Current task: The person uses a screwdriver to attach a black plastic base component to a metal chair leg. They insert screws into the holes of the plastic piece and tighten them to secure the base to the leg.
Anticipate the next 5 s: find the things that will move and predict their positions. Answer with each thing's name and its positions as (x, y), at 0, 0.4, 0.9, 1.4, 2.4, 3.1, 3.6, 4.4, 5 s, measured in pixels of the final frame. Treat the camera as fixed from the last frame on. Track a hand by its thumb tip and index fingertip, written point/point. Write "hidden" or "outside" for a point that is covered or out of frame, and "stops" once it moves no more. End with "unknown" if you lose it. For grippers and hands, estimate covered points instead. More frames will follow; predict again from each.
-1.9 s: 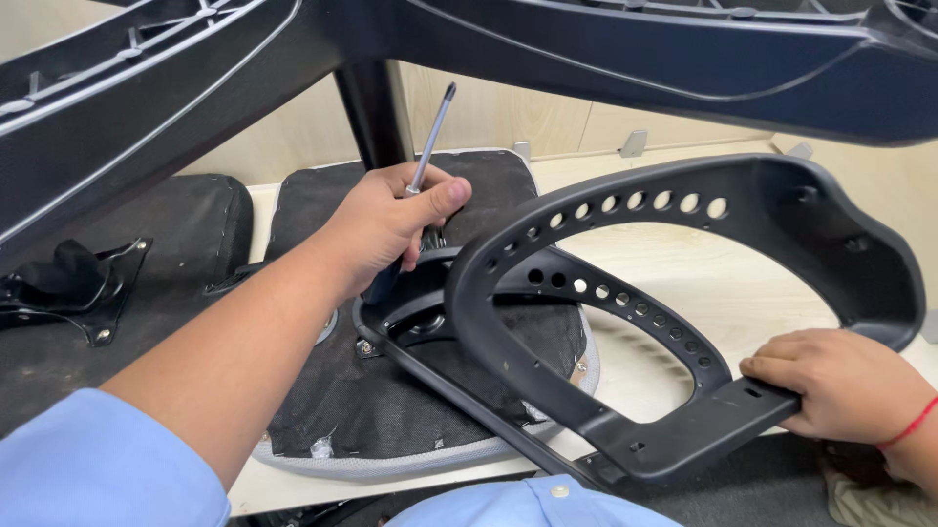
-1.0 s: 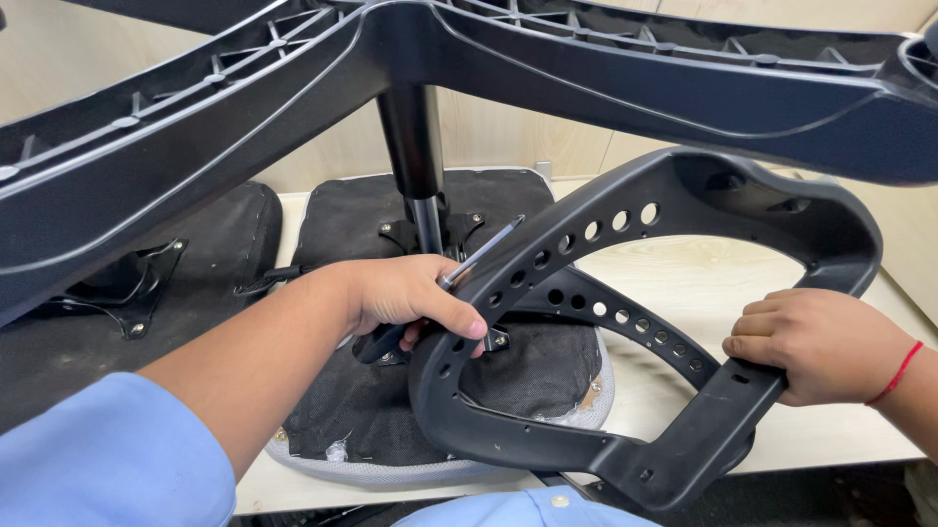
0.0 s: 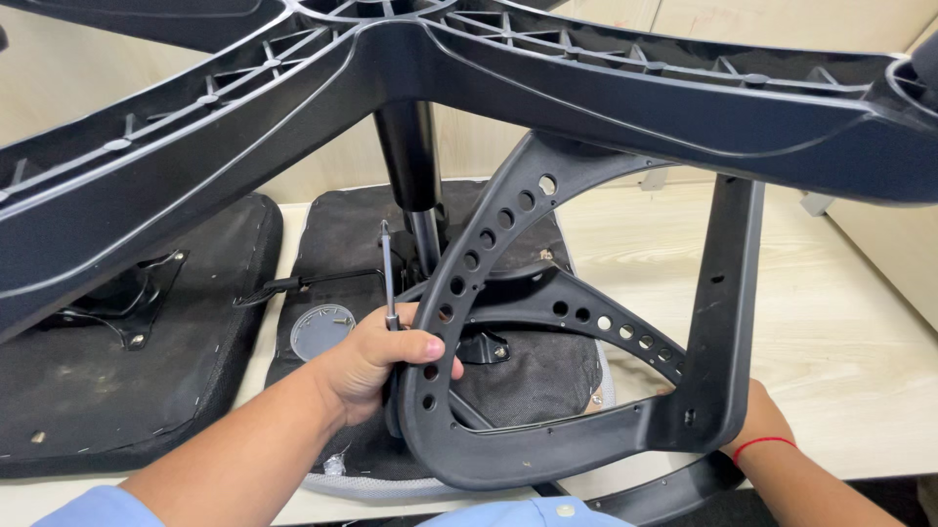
black-handled screwdriver: (393, 324) (407, 317) (420, 314) (427, 318) (408, 360) (342, 339) (332, 335) (339, 355) (343, 348)
black perforated plastic armrest frame: (487, 242) (501, 242) (509, 244) (511, 255) (495, 297) (453, 291) (444, 304) (454, 303) (496, 303)
black perforated plastic armrest frame: (624, 331) (675, 332) (835, 345) (854, 307) (688, 302) stops
left hand: (436, 345)/(448, 336) (450, 347)/(463, 339) (464, 340)/(473, 333) (474, 343)/(475, 338) (452, 377)/(451, 378) (378, 342)/(398, 347) (372, 326)/(385, 346) (376, 362)/(382, 349) (382, 365)/(394, 347)
right hand: (658, 385)/(692, 373) (730, 418)/(766, 416) (836, 421)/(867, 438) (833, 378)/(834, 419) (668, 329)/(663, 345) (643, 364)/(629, 374) (627, 400)/(614, 415) (625, 404)/(623, 432) (349, 329)/(331, 293)

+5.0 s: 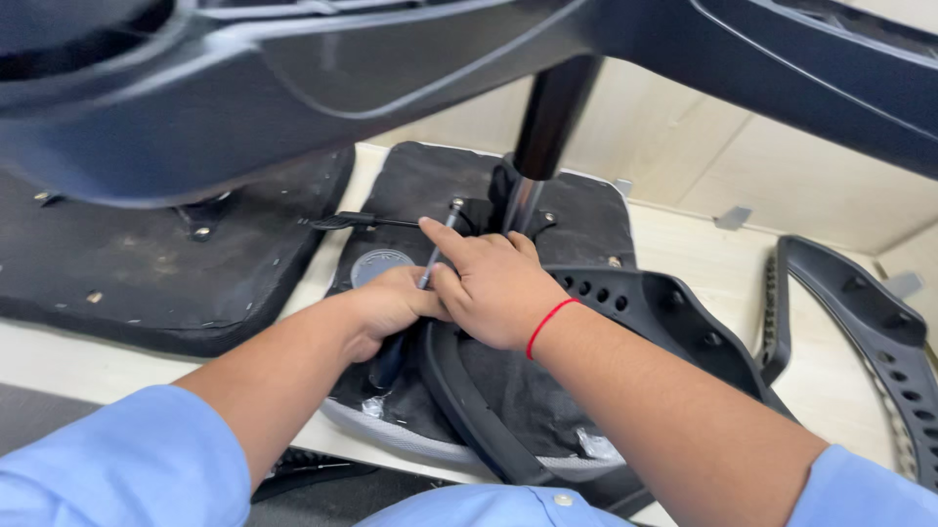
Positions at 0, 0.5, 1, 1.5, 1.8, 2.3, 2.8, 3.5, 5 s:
black-handled screwdriver: (421, 287) (459, 270) (520, 242) (585, 245) (642, 314) (605, 375) (589, 373) (587, 360) (571, 366)
black perforated plastic armrest frame: (594, 290) (581, 297) (523, 292) (551, 289) (564, 264) (565, 267) (556, 268) (554, 275) (570, 287)
left hand: (457, 316)/(466, 302) (414, 264)/(464, 305) (442, 359)/(469, 292) (483, 352)/(470, 286) (477, 298)/(467, 247) (469, 282)/(454, 246) (467, 282)/(453, 249) (452, 273)/(448, 244) (384, 259)/(366, 260)
right hand: (445, 269)/(431, 229) (465, 237)/(457, 226) (549, 213)/(546, 202) (627, 220)/(628, 204) (668, 277)/(665, 250) (608, 367)/(614, 346) (598, 359)/(582, 357) (590, 346)/(570, 354) (572, 360)/(546, 362)

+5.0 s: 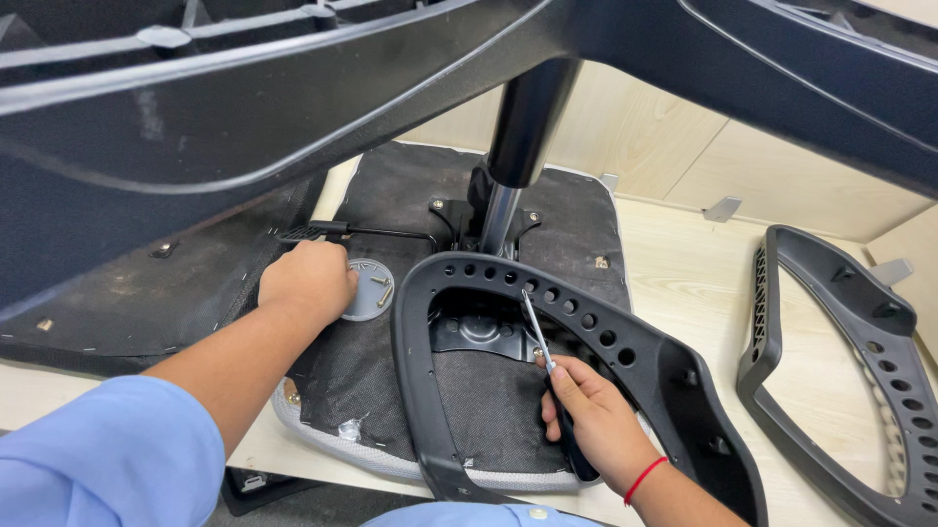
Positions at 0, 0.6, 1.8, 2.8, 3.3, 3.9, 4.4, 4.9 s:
left hand: (354, 277)/(337, 279) (354, 278)/(344, 277) (339, 277)/(344, 279) (334, 277)/(342, 276) (330, 278)/(338, 276) (330, 292)/(334, 283) stops

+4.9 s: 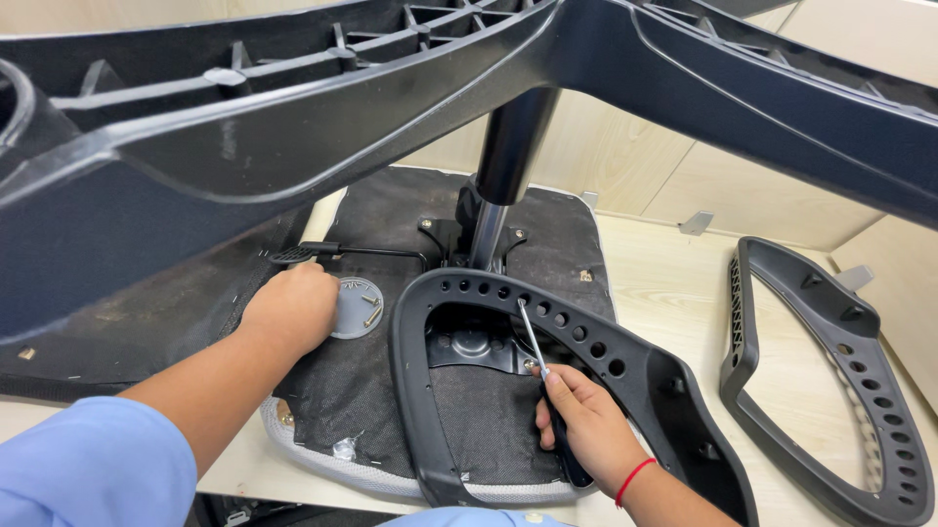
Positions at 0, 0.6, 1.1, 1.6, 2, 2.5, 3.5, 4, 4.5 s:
black-handled screwdriver: (548, 382) (549, 380) (549, 381) (550, 383) (547, 387) (565, 369) (525, 336) (528, 334) (533, 331)
left hand: (320, 303)/(320, 304) (329, 304)/(327, 294) (332, 309)/(326, 293) (350, 313)/(342, 301) (367, 295)/(368, 281) (452, 269)/(463, 262) (449, 254)/(458, 237) (447, 257)/(457, 246) (446, 248)/(455, 242)
right hand: (549, 374)/(523, 379) (552, 371)/(526, 379) (552, 371)/(528, 378) (552, 375)/(526, 380) (552, 389)/(524, 376) (568, 391)/(553, 348) (534, 368)/(527, 334) (534, 362)/(529, 323) (559, 352)/(557, 331)

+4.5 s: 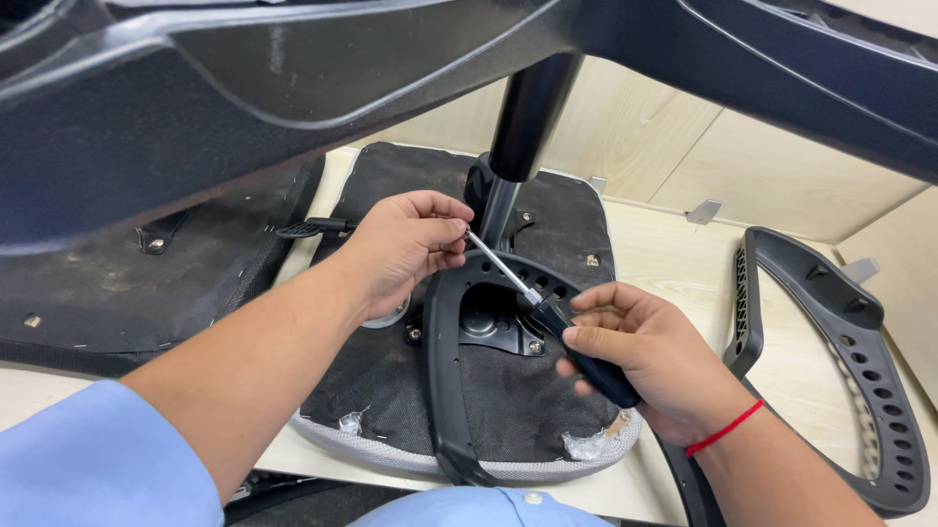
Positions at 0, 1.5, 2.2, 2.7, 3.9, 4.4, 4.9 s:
black-handled screwdriver: (547, 310) (611, 269) (614, 280) (570, 294) (547, 274) stops
black perforated plastic armrest frame: (551, 285) (563, 290) (586, 301) (551, 280) (558, 298) (552, 299) (544, 297)
small metal screw: (466, 230) (486, 245) (501, 276) (469, 289) hidden hidden hidden
left hand: (460, 225)/(469, 219) (451, 290)/(441, 259) (467, 285)/(473, 272) (451, 293)/(452, 272) stops
right hand: (574, 331)/(571, 311) (690, 284)/(701, 256) (670, 298)/(702, 246) (601, 317)/(627, 264) (592, 290)/(589, 211) (564, 294)/(584, 242) (564, 291)/(583, 260)

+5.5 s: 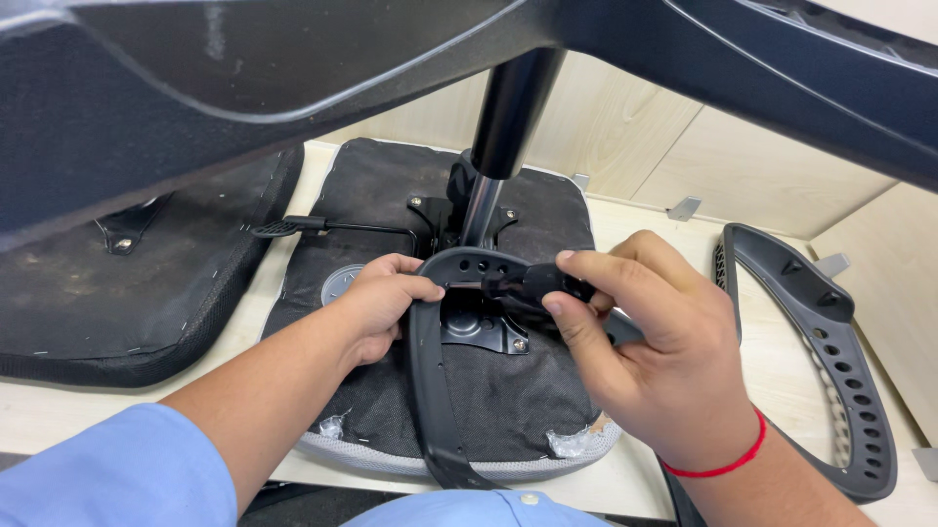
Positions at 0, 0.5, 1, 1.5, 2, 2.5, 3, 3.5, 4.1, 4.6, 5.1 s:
black-handled screwdriver: (520, 285) (520, 273) (521, 271) (521, 268) (514, 261) (530, 262) (519, 263) (519, 259) (519, 266) (507, 282) (491, 278)
black perforated plastic armrest frame: (516, 268) (522, 293) (528, 296) (530, 295) (525, 287) (538, 290) (524, 286) (531, 283) (544, 285) (542, 299) (489, 257)
right hand: (555, 299)/(561, 265) (552, 283)/(556, 250) (563, 287)/(557, 241) (560, 291)/(556, 244) (545, 278)/(551, 231) (575, 284)/(572, 237) (546, 274)/(573, 246) (562, 267)/(575, 249) (554, 262)/(555, 241) (554, 295)/(536, 247) (504, 284)/(516, 266)

